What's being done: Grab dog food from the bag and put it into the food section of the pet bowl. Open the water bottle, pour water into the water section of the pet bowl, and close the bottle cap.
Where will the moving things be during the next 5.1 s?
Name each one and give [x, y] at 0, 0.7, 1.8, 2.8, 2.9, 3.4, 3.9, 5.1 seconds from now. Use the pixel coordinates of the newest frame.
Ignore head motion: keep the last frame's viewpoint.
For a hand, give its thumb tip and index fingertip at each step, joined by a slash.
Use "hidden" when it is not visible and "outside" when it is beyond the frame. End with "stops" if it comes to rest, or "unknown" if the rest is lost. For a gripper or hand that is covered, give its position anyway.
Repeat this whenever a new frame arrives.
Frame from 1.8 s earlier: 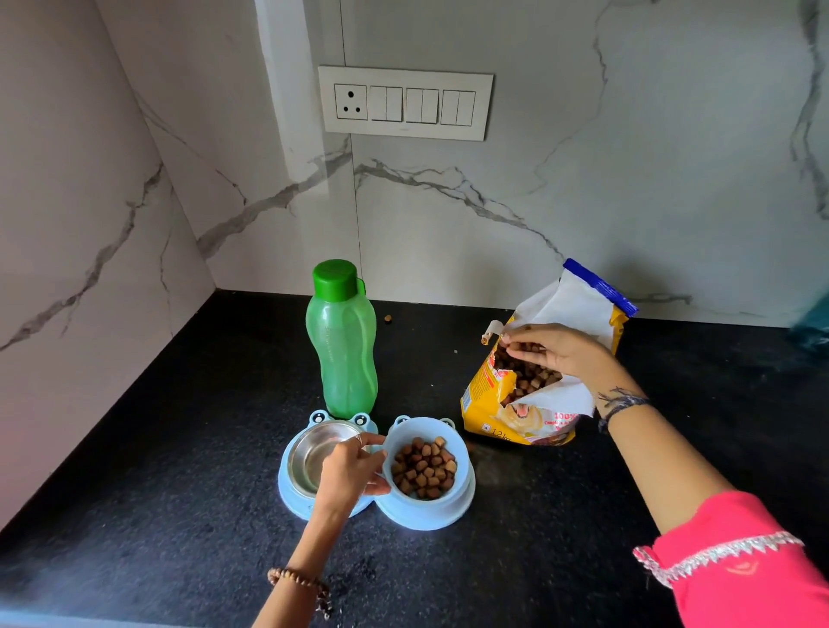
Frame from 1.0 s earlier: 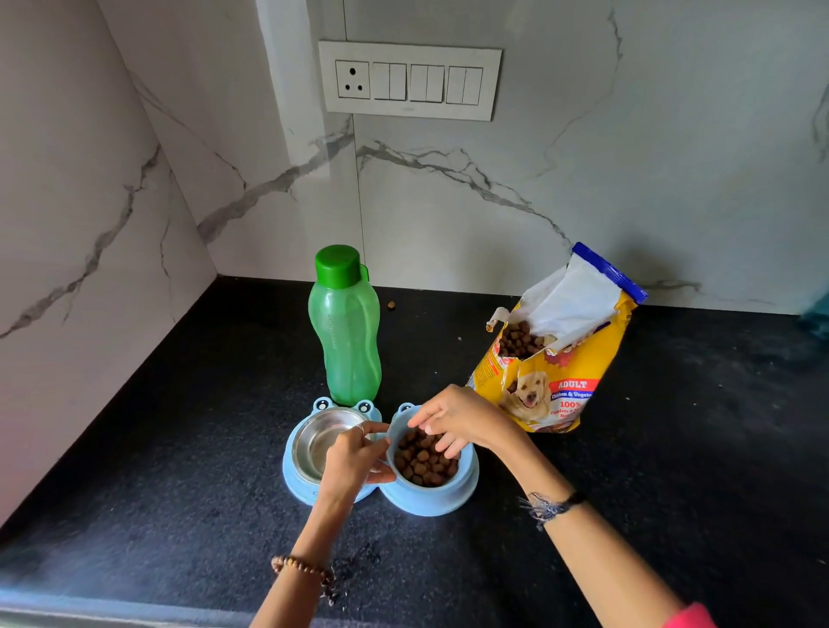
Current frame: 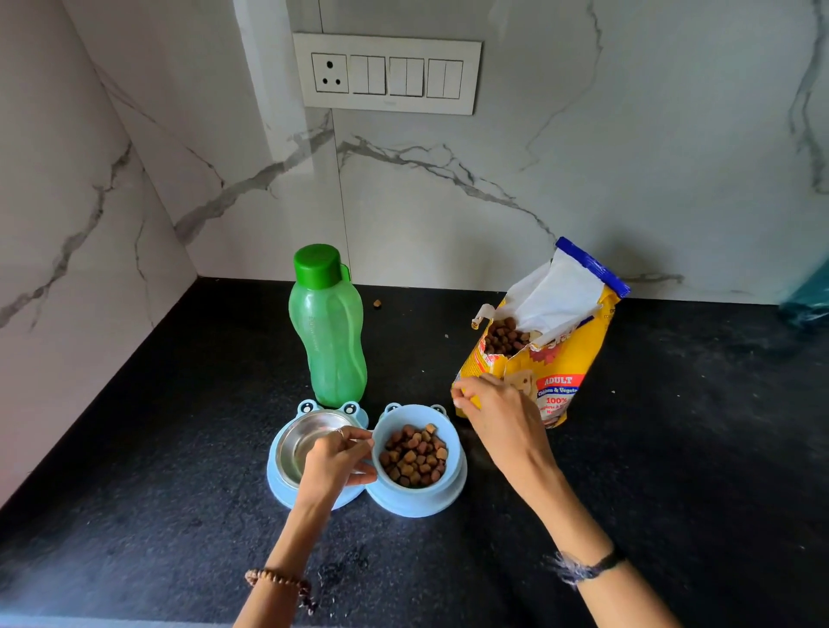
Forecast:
left hand: [367, 444]/[373, 443] [369, 445]/[375, 443] [374, 445]/[376, 442] [367, 451]/[371, 444] [367, 446]/[371, 439] [444, 381]/[442, 365] [372, 292]/[364, 265] [317, 283]/[271, 253]
right hand: [456, 393]/[453, 381] [508, 306]/[504, 293] [385, 305]/[381, 312] [522, 314]/[522, 316] [528, 306]/[526, 309] [599, 333]/[599, 315] [425, 375]/[426, 350] [305, 356]/[352, 319]

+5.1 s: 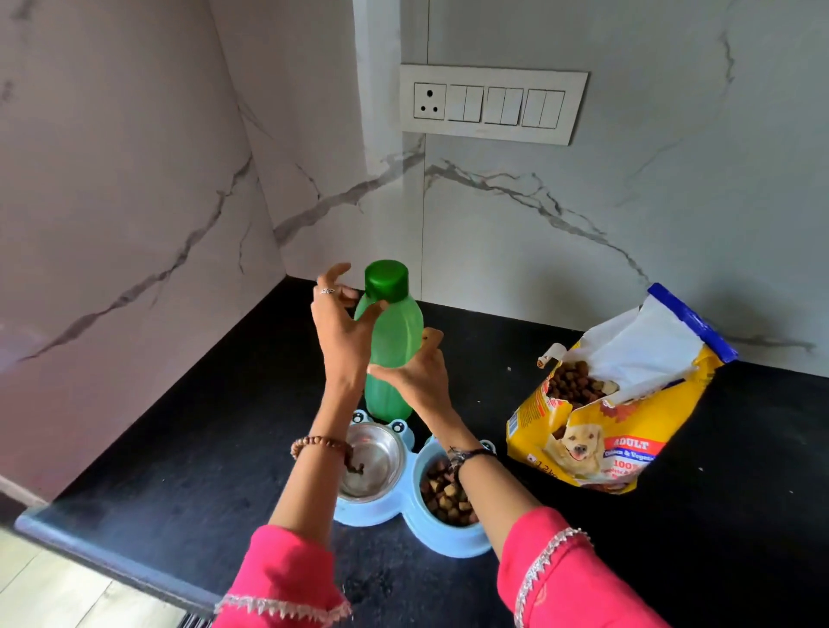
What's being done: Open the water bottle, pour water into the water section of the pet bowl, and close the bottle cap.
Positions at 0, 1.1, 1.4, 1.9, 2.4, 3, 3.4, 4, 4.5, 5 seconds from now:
green plastic water bottle: [392, 347] [389, 347] [385, 354] [379, 351] [361, 319] [352, 376] [338, 397] [339, 411] [340, 415] [339, 422]
green bottle cap: [386, 280] [381, 275] [369, 280] [353, 280] [320, 222] [273, 261] [258, 281] [258, 297] [252, 292] [236, 298]
left hand: [385, 300]/[348, 267] [403, 299]/[409, 246] [404, 293]/[394, 255] [395, 302]/[363, 264] [363, 241]/[358, 190] [322, 266]/[324, 212] [308, 295]/[324, 225] [293, 305]/[330, 248] [348, 300]/[337, 276] [344, 334]/[334, 264]
right hand: [364, 368]/[414, 338] [353, 367]/[413, 336] [353, 373]/[408, 338] [343, 369]/[398, 338] [331, 340]/[390, 307] [293, 396]/[362, 351] [278, 420]/[346, 373] [274, 432]/[345, 386] [272, 431]/[343, 389] [271, 442]/[340, 394]

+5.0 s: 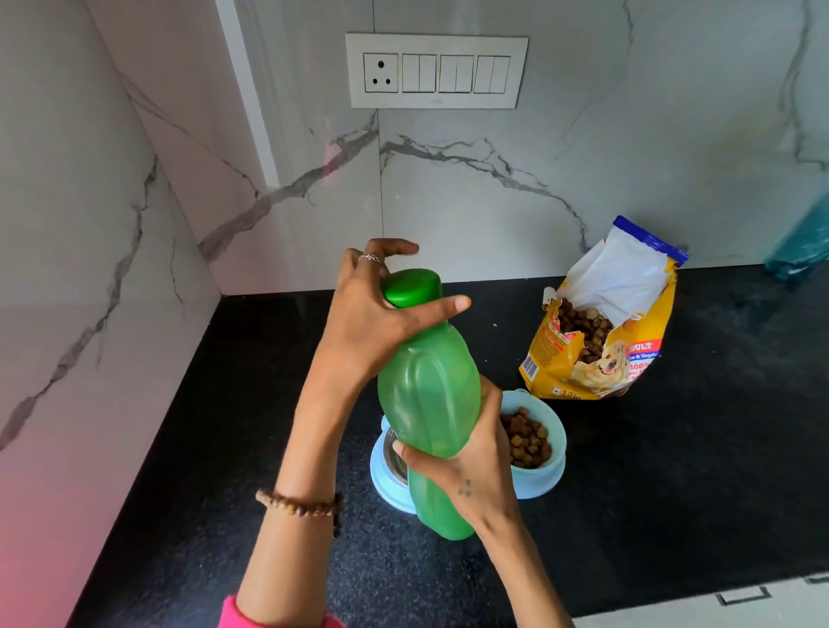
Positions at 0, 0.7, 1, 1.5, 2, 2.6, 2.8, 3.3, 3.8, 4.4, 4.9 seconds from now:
green plastic water bottle: [434, 409] [431, 411] [425, 410] [452, 420] [474, 456] [501, 506] [505, 513] [518, 537] [506, 550] [507, 559] [511, 560]
green bottle cap: [412, 289] [410, 296] [377, 263] [332, 322] [347, 419] [342, 438] stops
left hand: [478, 307]/[422, 244] [432, 326]/[406, 231] [427, 262]/[394, 227] [356, 306]/[330, 301] [364, 429]/[344, 399] [373, 469]/[384, 407] [404, 480]/[396, 412] stops
right hand: [389, 452]/[451, 376] [389, 457]/[446, 379] [382, 458]/[443, 377] [412, 470]/[469, 387] [439, 505]/[497, 415] [468, 561]/[513, 457] [473, 567]/[516, 462] [491, 585]/[518, 479] [476, 589]/[508, 486] [476, 597]/[509, 493] [481, 597]/[513, 493]

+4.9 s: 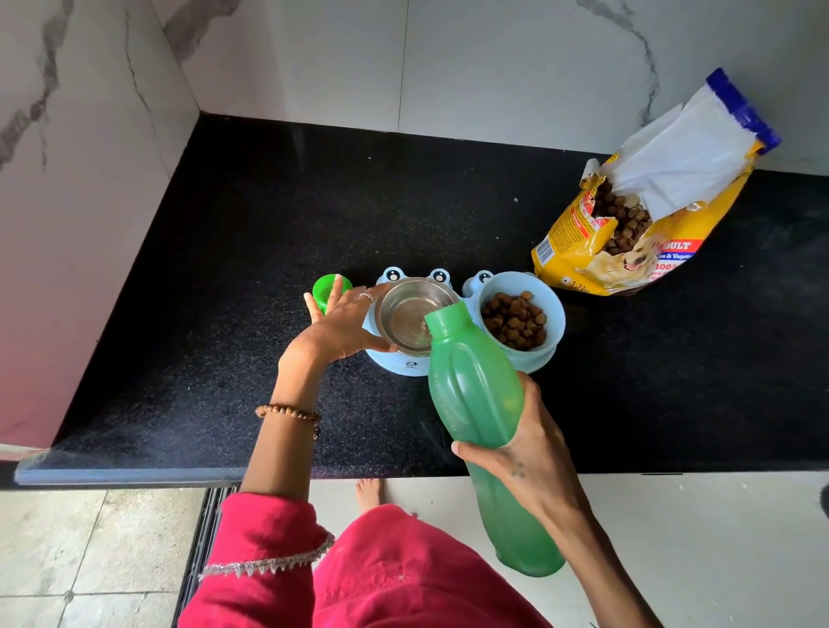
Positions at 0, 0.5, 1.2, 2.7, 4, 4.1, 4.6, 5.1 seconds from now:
green plastic water bottle: [486, 426] [489, 426] [492, 426] [488, 427] [502, 302] [500, 257] [490, 132] [436, 164]
green bottle cap: [330, 291] [330, 291] [330, 291] [330, 291] [339, 299] [339, 297] [338, 156] outside
left hand: [396, 343]/[391, 278] [395, 344]/[392, 279] [400, 344]/[395, 279] [397, 343]/[387, 277] [346, 318]/[343, 271] [345, 314]/[344, 271] [350, 170]/[315, 116] [405, 47]/outside
right hand: [451, 451]/[501, 370] [454, 452]/[500, 370] [457, 449]/[502, 368] [454, 450]/[500, 366] [448, 349]/[530, 252] [445, 305]/[533, 208] [441, 155]/[527, 96] [398, 180]/[465, 131]

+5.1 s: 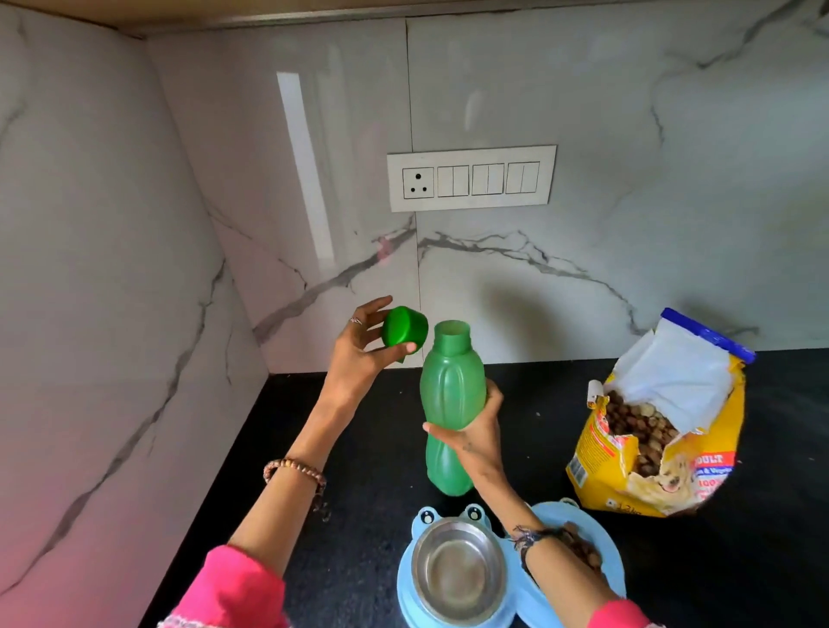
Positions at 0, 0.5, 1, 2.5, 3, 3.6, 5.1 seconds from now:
green plastic water bottle: [452, 409] [448, 404] [449, 414] [456, 418] [448, 415] [460, 417] [442, 395]
green bottle cap: [404, 329] [444, 329] [448, 345] [448, 348] [448, 348] [448, 348] [442, 334]
left hand: [413, 347]/[395, 301] [454, 345]/[445, 304] [455, 360]/[456, 319] [496, 364]/[434, 318] [471, 368]/[442, 332] [485, 366]/[430, 332] [449, 430]/[422, 383]
right hand: [422, 427]/[473, 379] [418, 432]/[470, 372] [421, 442]/[465, 385] [422, 439]/[466, 385] [422, 445]/[469, 388] [422, 440]/[460, 385] [433, 439]/[461, 394]

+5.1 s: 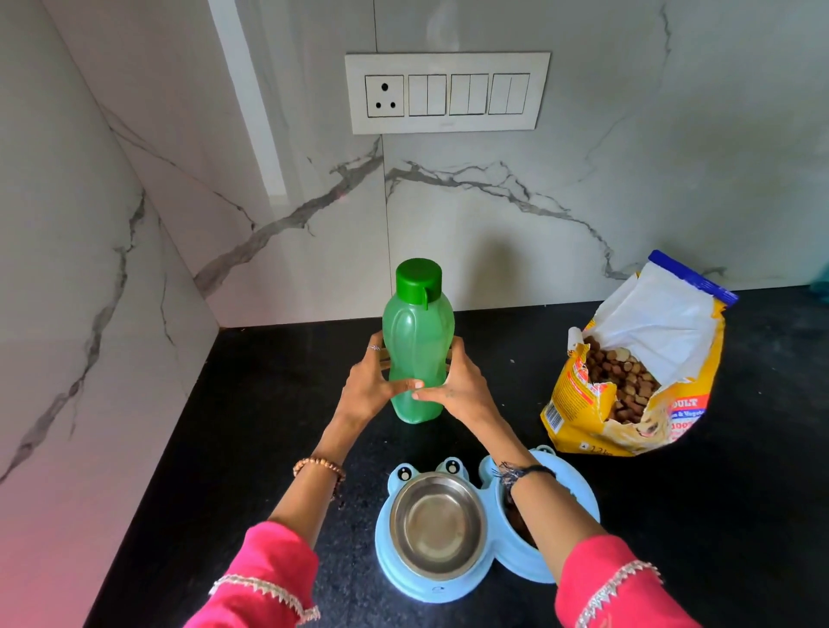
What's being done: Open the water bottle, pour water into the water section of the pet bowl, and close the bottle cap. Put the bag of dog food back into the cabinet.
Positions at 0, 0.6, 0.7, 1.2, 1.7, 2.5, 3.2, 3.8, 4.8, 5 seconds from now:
yellow Pedigree dog food bag: [639, 361] [639, 361] [639, 361] [638, 359] [626, 356] outside outside hidden outside outside
left hand: [426, 385]/[394, 336] [478, 421]/[480, 394] [524, 433]/[520, 399] [612, 468]/[554, 377] [593, 443]/[558, 376] outside/[664, 105] unknown
right hand: [408, 395]/[437, 346] [534, 412]/[529, 392] [597, 429]/[595, 415] [629, 463]/[670, 408] [621, 452]/[644, 393] outside unknown

